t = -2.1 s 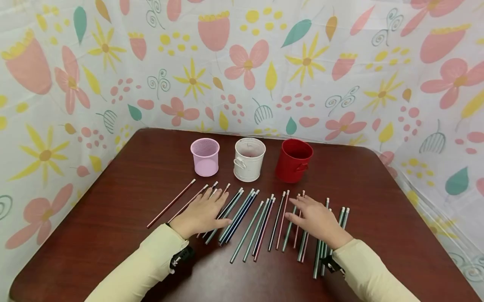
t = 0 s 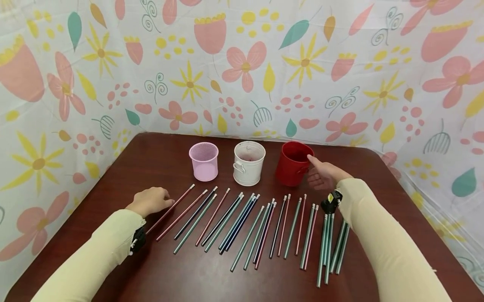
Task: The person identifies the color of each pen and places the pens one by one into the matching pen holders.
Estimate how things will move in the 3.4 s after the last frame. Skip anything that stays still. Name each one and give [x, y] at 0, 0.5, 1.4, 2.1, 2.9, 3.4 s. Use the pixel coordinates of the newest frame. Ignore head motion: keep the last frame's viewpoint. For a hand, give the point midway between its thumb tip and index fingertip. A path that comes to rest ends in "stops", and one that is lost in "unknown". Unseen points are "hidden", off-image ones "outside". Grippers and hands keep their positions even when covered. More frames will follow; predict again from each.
red pencil: [170, 209] [170, 209] [171, 207] [178, 166] [183, 113] [198, 127]
left hand: [178, 202] [179, 206] [181, 203] [185, 167] [190, 117] [205, 129]

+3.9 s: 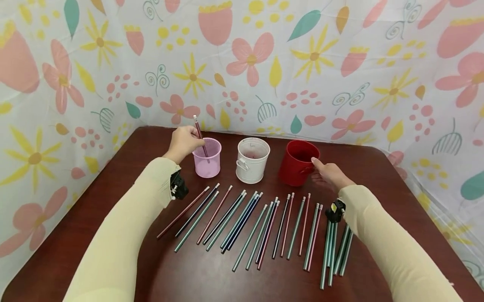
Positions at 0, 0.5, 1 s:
red pencil: [202, 141] [202, 144] [203, 152]

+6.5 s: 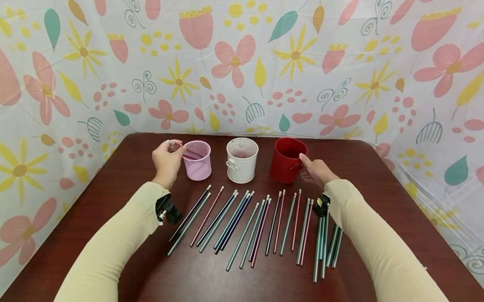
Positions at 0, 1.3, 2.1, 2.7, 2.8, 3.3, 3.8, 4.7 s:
dark blue pencil: [190, 213] [190, 213] [190, 213] [191, 213] [191, 213] [191, 214] [194, 197] [212, 181]
left hand: [192, 145] [193, 163] [205, 204] [206, 203] [205, 204] [205, 206] [210, 194] [222, 180]

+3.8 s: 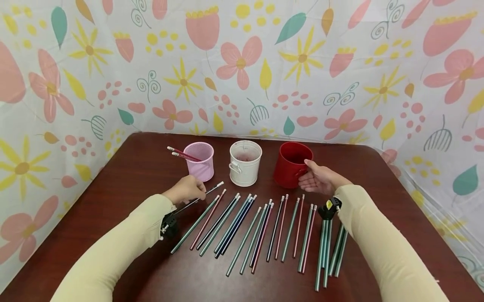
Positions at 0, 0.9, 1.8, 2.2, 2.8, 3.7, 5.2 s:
dark blue pencil: [196, 200] [214, 184] [227, 142] [234, 125] [239, 136] [240, 150] [234, 153]
left hand: [212, 197] [225, 183] [236, 134] [242, 121] [250, 132] [254, 153] [223, 191]

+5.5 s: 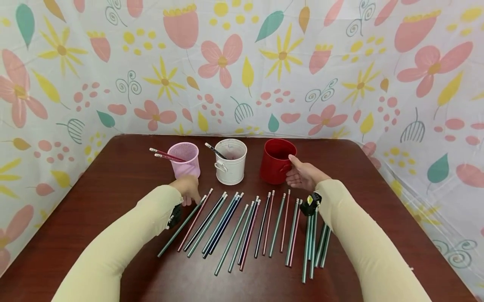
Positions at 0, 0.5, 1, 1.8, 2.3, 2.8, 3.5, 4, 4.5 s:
green pencil: [182, 226] [181, 226] [181, 221] [194, 195] [223, 171] [239, 145] [260, 138] [268, 143] [270, 152]
left hand: [203, 201] [203, 204] [202, 203] [215, 181] [235, 155] [239, 138] [263, 129] [276, 133] [277, 144]

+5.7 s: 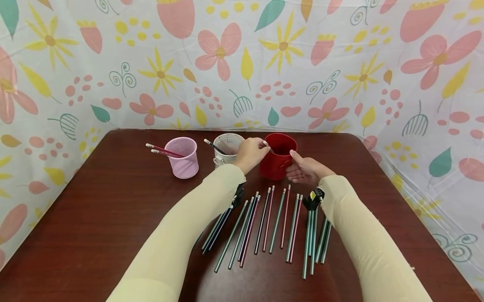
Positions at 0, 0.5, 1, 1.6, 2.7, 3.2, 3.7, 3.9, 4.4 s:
red pencil: [185, 229] [185, 229] [185, 229] [182, 220] [159, 199] [145, 157] [137, 136] [140, 138] [159, 149]
left hand: [277, 147] [261, 166] [215, 189] [208, 198] [208, 180] [184, 144] [163, 122] [166, 124] [183, 137]

